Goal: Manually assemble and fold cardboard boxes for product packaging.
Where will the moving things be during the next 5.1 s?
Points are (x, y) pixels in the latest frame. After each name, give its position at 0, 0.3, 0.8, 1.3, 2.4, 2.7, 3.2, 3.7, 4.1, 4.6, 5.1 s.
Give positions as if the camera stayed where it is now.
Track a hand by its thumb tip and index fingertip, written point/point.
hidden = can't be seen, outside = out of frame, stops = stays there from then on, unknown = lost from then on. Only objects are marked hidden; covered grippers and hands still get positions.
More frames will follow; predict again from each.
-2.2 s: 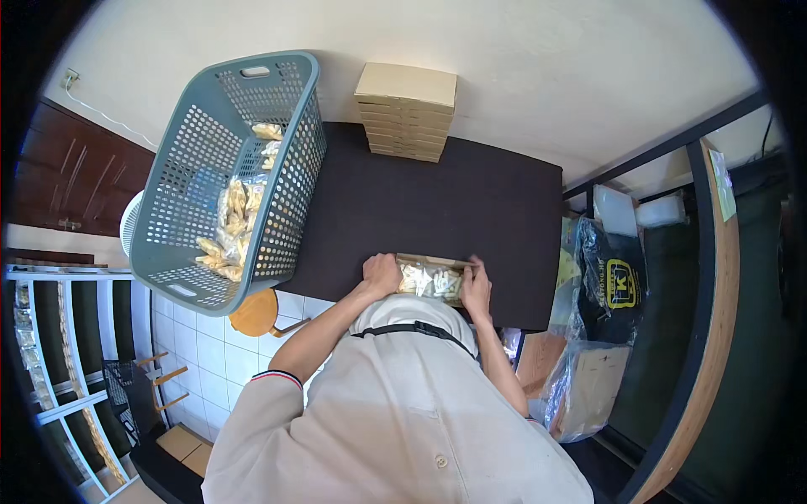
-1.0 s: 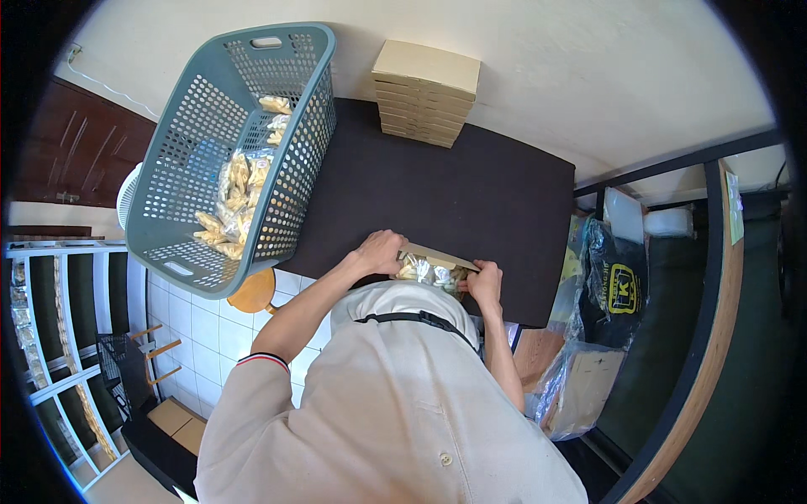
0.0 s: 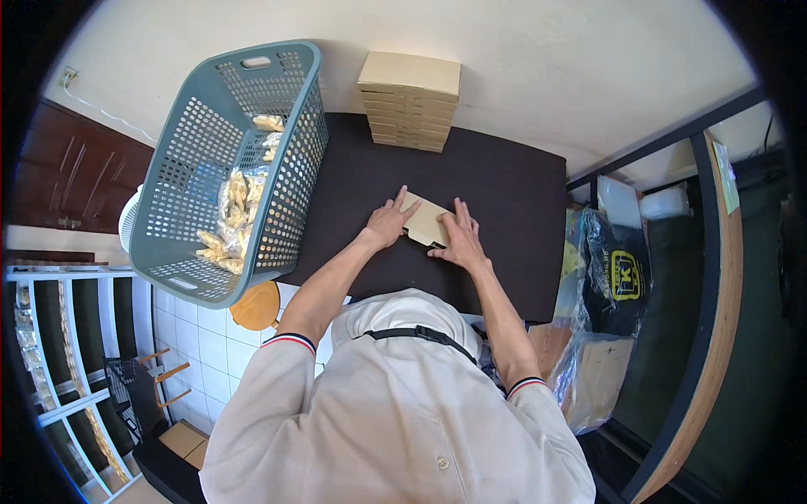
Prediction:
cardboard box filled with snack packets: (427, 222) (420, 222) (420, 250) (421, 249) (419, 248) (417, 249) (452, 227) (418, 285) (415, 310) stops
left hand: (399, 233)/(419, 199) (400, 235)/(409, 196) (411, 242)/(396, 211) (413, 239)/(402, 209) (411, 240)/(392, 214) (413, 239)/(382, 220) (440, 230)/(435, 217) (416, 276)/(420, 252) (419, 301)/(425, 284) (412, 290)/(414, 275) (411, 282)/(418, 267)
right hand: (432, 252)/(441, 216) (431, 253)/(432, 216) (420, 265)/(427, 238) (423, 252)/(431, 234) (410, 256)/(416, 239) (418, 254)/(430, 230) (435, 237)/(449, 224) (447, 272)/(454, 245) (432, 294)/(431, 277) (439, 291)/(444, 274) (420, 288)/(416, 259)

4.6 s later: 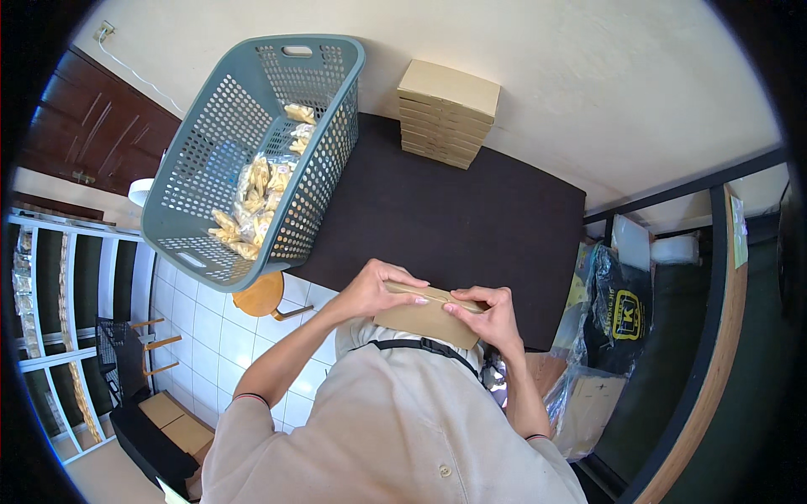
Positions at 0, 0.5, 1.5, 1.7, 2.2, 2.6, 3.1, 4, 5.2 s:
cardboard box filled with snack packets: (427, 314) (425, 318) (428, 307) (417, 308) (431, 293) (433, 280) (429, 240) (543, 193) (506, 171)
left hand: (423, 302)/(427, 287) (423, 294)/(431, 280) (415, 261)/(426, 244) (398, 261)/(410, 249) (419, 273)/(408, 247) (428, 246)/(425, 225) (390, 187)/(391, 171) (394, 122)/(386, 120) (418, 96)/(409, 100)
right hand: (449, 307)/(455, 291) (430, 301)/(430, 272) (430, 283)/(435, 247) (437, 296)/(436, 274) (460, 293)/(460, 281) (457, 269)/(459, 249) (448, 233)/(442, 228) (548, 194)/(545, 199) (470, 184)/(472, 168)

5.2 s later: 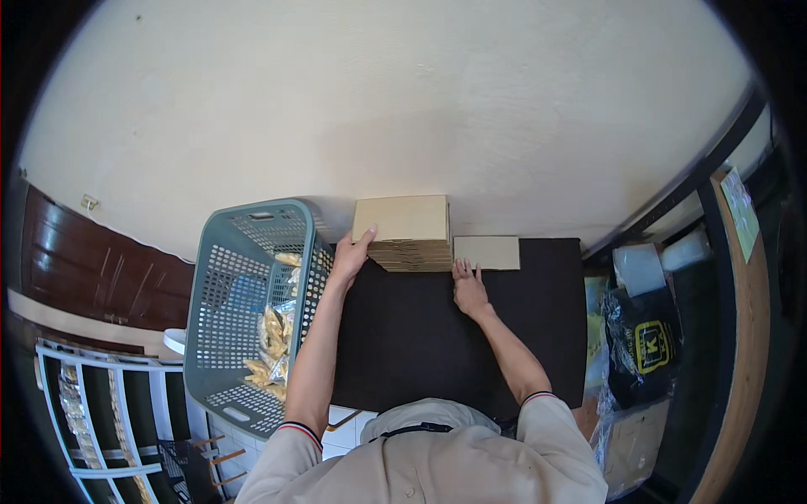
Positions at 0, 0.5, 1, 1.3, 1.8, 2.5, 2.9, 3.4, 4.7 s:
small stack of closed cardboard boxes: (401, 223) (444, 219) (503, 244) (485, 239) (489, 245) (478, 241) (478, 241) (478, 241) (483, 237)
left hand: (374, 227)/(370, 228) (420, 225)/(400, 215) (492, 270)/(466, 240) (386, 283)/(355, 279) (402, 277)/(378, 252) (364, 273)/(353, 248) (372, 246)/(356, 237) (373, 242)/(364, 239) (406, 257)/(375, 226)
right hand: (458, 278)/(455, 261) (481, 225)/(479, 223) (534, 251)/(536, 245) (514, 249)/(517, 246) (529, 263)/(536, 254) (518, 264)/(495, 274) (522, 261)/(511, 268) (509, 251)/(534, 247) (506, 248)/(521, 237)

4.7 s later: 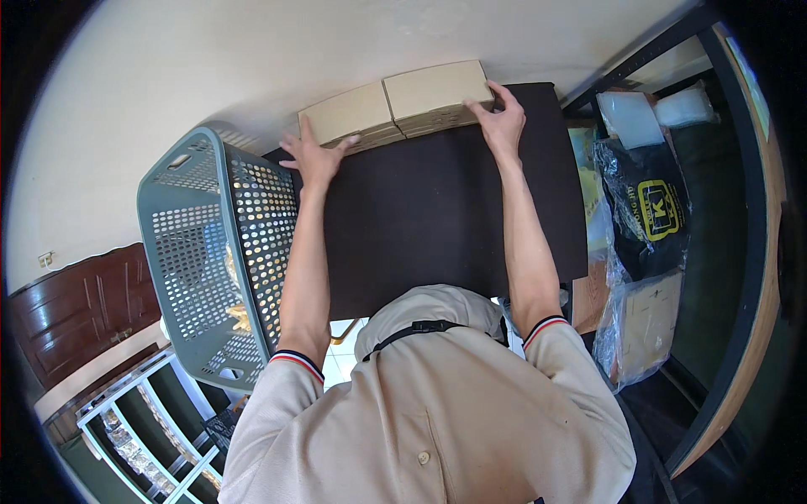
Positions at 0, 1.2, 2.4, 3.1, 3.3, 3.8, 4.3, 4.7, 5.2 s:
left hand: (351, 135)/(306, 113) (370, 170)/(358, 121) (382, 148)/(401, 99) (382, 153)/(405, 101) (373, 149)/(405, 102) (351, 146)/(409, 105) (355, 152)/(405, 100) (366, 159)/(410, 104) (384, 161)/(403, 96)
right hand: (469, 100)/(486, 85) (443, 139)/(428, 101) (428, 157)/(422, 123) (423, 167)/(422, 135) (421, 166)/(423, 135) (400, 168)/(403, 140) (388, 167)/(391, 135) (385, 161)/(389, 125) (476, 262)/(490, 245)

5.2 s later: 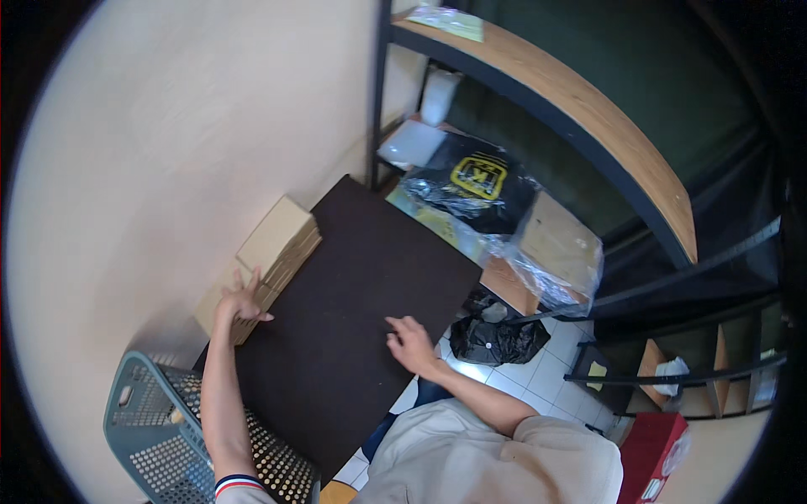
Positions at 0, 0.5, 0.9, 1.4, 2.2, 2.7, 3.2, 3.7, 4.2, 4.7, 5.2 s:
flat die-cut cardboard box blank: (560, 244) (560, 244) (560, 244) (560, 244) (551, 240) (549, 241) (554, 246) (554, 255) (543, 271) (508, 326) (431, 365)
left hand: (273, 322)/(254, 265) (281, 318)/(253, 292) (404, 344)/(382, 332) (430, 339)/(407, 327) (524, 278)/(517, 266) (519, 267)/(509, 243) (522, 260)/(514, 246) (511, 267)/(508, 262) (510, 300)/(507, 294) (476, 365)/(474, 356) (472, 422)/(462, 408)
right hand: (391, 337)/(389, 317) (534, 293)/(537, 280) (543, 282)/(546, 261) (545, 279)/(542, 263) (544, 273)/(544, 257) (556, 279)/(572, 266) (567, 277)/(576, 269) (565, 301)/(572, 286) (558, 324)/(562, 313) (554, 344)/(555, 338) (475, 363)/(467, 352)

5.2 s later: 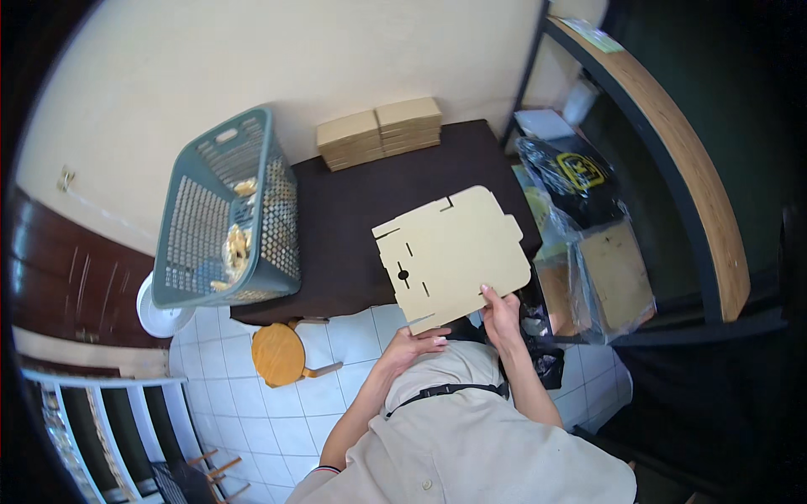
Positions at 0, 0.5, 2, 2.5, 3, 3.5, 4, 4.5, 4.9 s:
flat die-cut cardboard box blank: (450, 256) (396, 200) (407, 215) (409, 219) (407, 216) stops
left hand: (441, 339)/(444, 325) (318, 276)/(331, 278) (413, 236)/(395, 216) unknown
right hand: (483, 288)/(484, 278) (436, 171)/(430, 173) (452, 230)/(457, 231) (451, 227)/(453, 226) (445, 215)/(448, 215) (453, 195)/(453, 193) (454, 253)/(456, 253) (403, 257)/(407, 255) (400, 257)/(404, 255)

